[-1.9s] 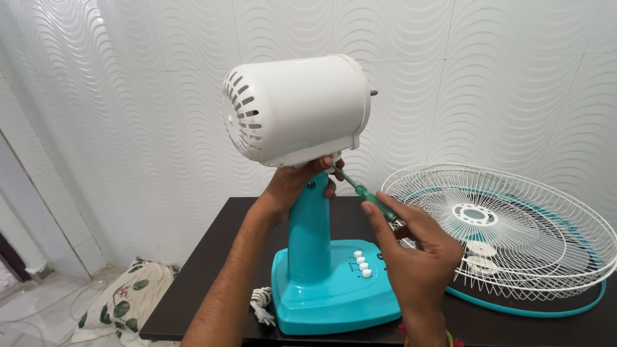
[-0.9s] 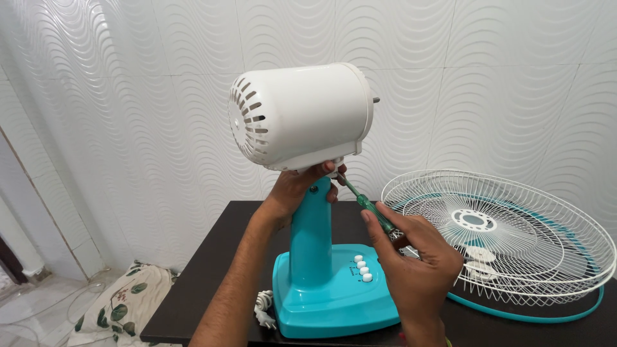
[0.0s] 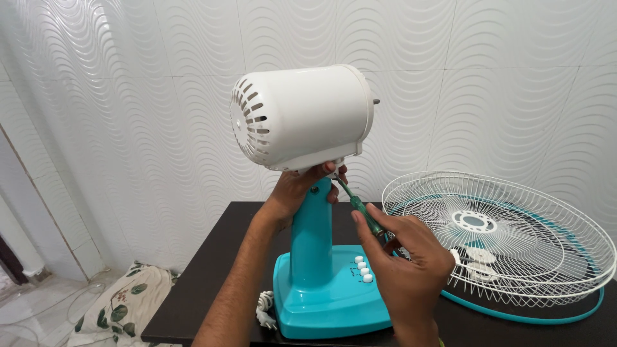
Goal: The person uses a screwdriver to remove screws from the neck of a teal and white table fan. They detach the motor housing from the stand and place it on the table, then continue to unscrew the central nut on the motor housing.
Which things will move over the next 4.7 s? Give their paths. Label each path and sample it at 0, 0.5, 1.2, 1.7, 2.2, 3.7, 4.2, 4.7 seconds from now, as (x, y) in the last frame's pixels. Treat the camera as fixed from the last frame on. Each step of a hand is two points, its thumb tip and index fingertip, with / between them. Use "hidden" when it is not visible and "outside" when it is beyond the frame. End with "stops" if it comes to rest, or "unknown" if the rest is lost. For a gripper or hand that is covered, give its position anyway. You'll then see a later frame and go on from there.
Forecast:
green screwdriver: (360, 205) (359, 201) (360, 204) (351, 219) (349, 218) (350, 202) (339, 208) (345, 210)
left hand: (330, 164)/(332, 172) (328, 164)/(333, 167) (331, 164)/(339, 163) stops
right hand: (360, 220)/(371, 205) (357, 213)/(366, 194) (362, 221)/(371, 203) (356, 239)/(365, 220) (349, 234)/(358, 213) (351, 209)/(367, 198) (335, 217)/(352, 212) (352, 225)/(361, 210)

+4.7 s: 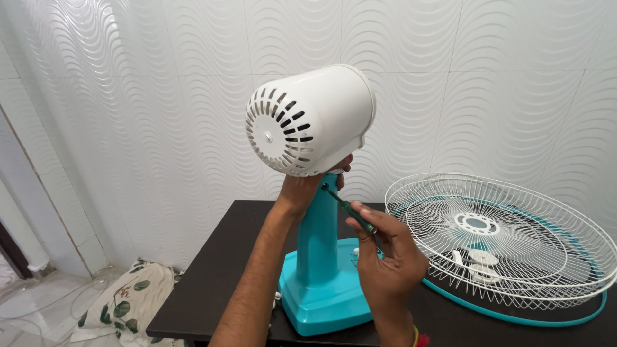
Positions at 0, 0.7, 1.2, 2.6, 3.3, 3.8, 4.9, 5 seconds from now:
left hand: (335, 158)/(345, 161) (340, 157)/(349, 161) (337, 155)/(346, 161) (345, 159)/(349, 160) stops
right hand: (357, 224)/(366, 209) (346, 227)/(352, 206) (357, 225)/(369, 219) (356, 228)/(362, 216) (360, 227)/(370, 212) (360, 224)/(375, 210) (360, 227)/(378, 206) (365, 223)/(385, 211)

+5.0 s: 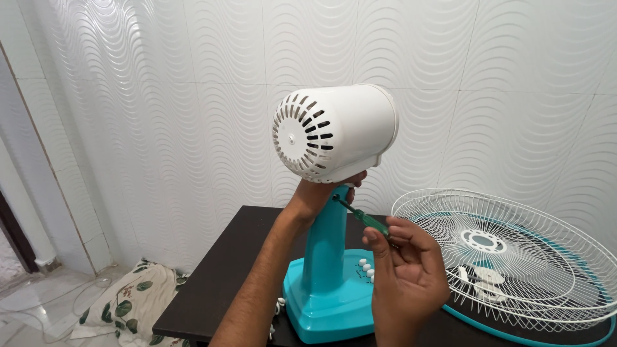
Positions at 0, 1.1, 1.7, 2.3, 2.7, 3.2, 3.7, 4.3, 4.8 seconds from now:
right hand: (374, 234)/(394, 224) (357, 241)/(369, 225) (371, 238)/(379, 219) (366, 239)/(389, 227) (372, 237)/(380, 224) (345, 246)/(341, 233) (350, 247)/(341, 243) outside outside

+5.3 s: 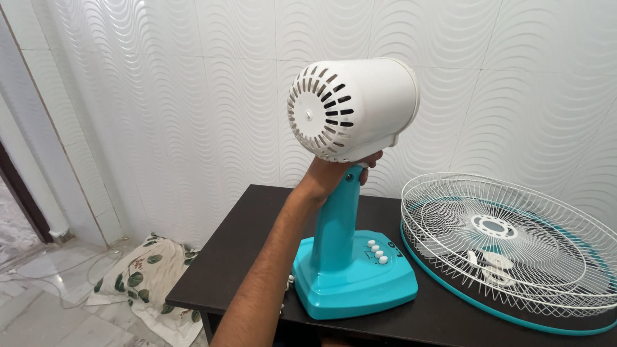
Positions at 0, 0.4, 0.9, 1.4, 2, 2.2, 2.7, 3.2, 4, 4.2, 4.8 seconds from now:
green screwdriver: hidden hidden (327, 308) (374, 213) (408, 200) (382, 200) (401, 204) (417, 212) (394, 203) (392, 203) (378, 206)
left hand: (373, 159)/(377, 156) (373, 157)/(377, 157) (373, 159)/(378, 157) (373, 153)/(378, 155) (373, 151)/(379, 156) (372, 152)/(379, 156) (374, 150)/(379, 155) (386, 161)/(388, 164) (383, 154)/(389, 158) stops

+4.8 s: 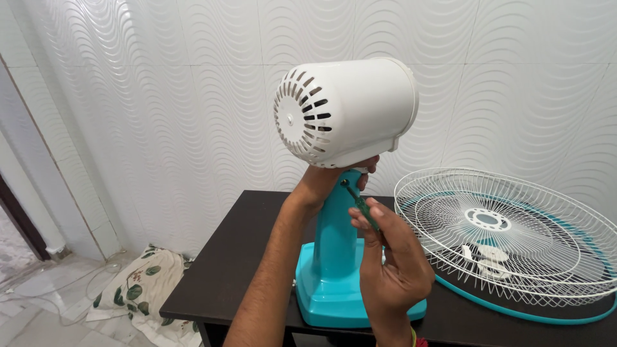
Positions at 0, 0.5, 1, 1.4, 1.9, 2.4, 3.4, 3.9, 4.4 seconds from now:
green screwdriver: (363, 208) (361, 211) (368, 206) (366, 207) (371, 203) (359, 205) (363, 202) (364, 208) (350, 203)
right hand: (365, 223)/(374, 206) (364, 226)/(383, 216) (373, 222)/(384, 207) (373, 223)/(392, 213) (379, 220)/(388, 207) (364, 223)/(376, 214) (373, 219)/(379, 207) (368, 224)/(386, 214) (349, 229)/(358, 218)

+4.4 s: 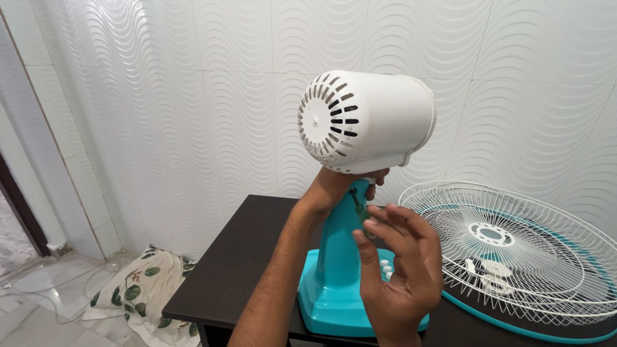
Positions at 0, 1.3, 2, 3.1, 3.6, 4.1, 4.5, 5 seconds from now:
green screwdriver: (362, 211) (374, 213) (372, 210) (371, 209) (369, 211) (370, 211) (374, 211) (377, 212)
left hand: (377, 167)/(383, 171) (376, 166)/(381, 166) (373, 162)/(377, 163) (366, 160)/(373, 164) (367, 160)/(375, 163) (366, 160)/(373, 164) (366, 161)/(375, 163) (365, 159)/(378, 160)
right hand: (359, 236)/(369, 226) (381, 231)/(402, 220) (380, 228)/(396, 214) (381, 229)/(391, 214) (370, 232)/(382, 216) (378, 231)/(388, 222) (378, 229)/(392, 217) (387, 228)/(403, 215)

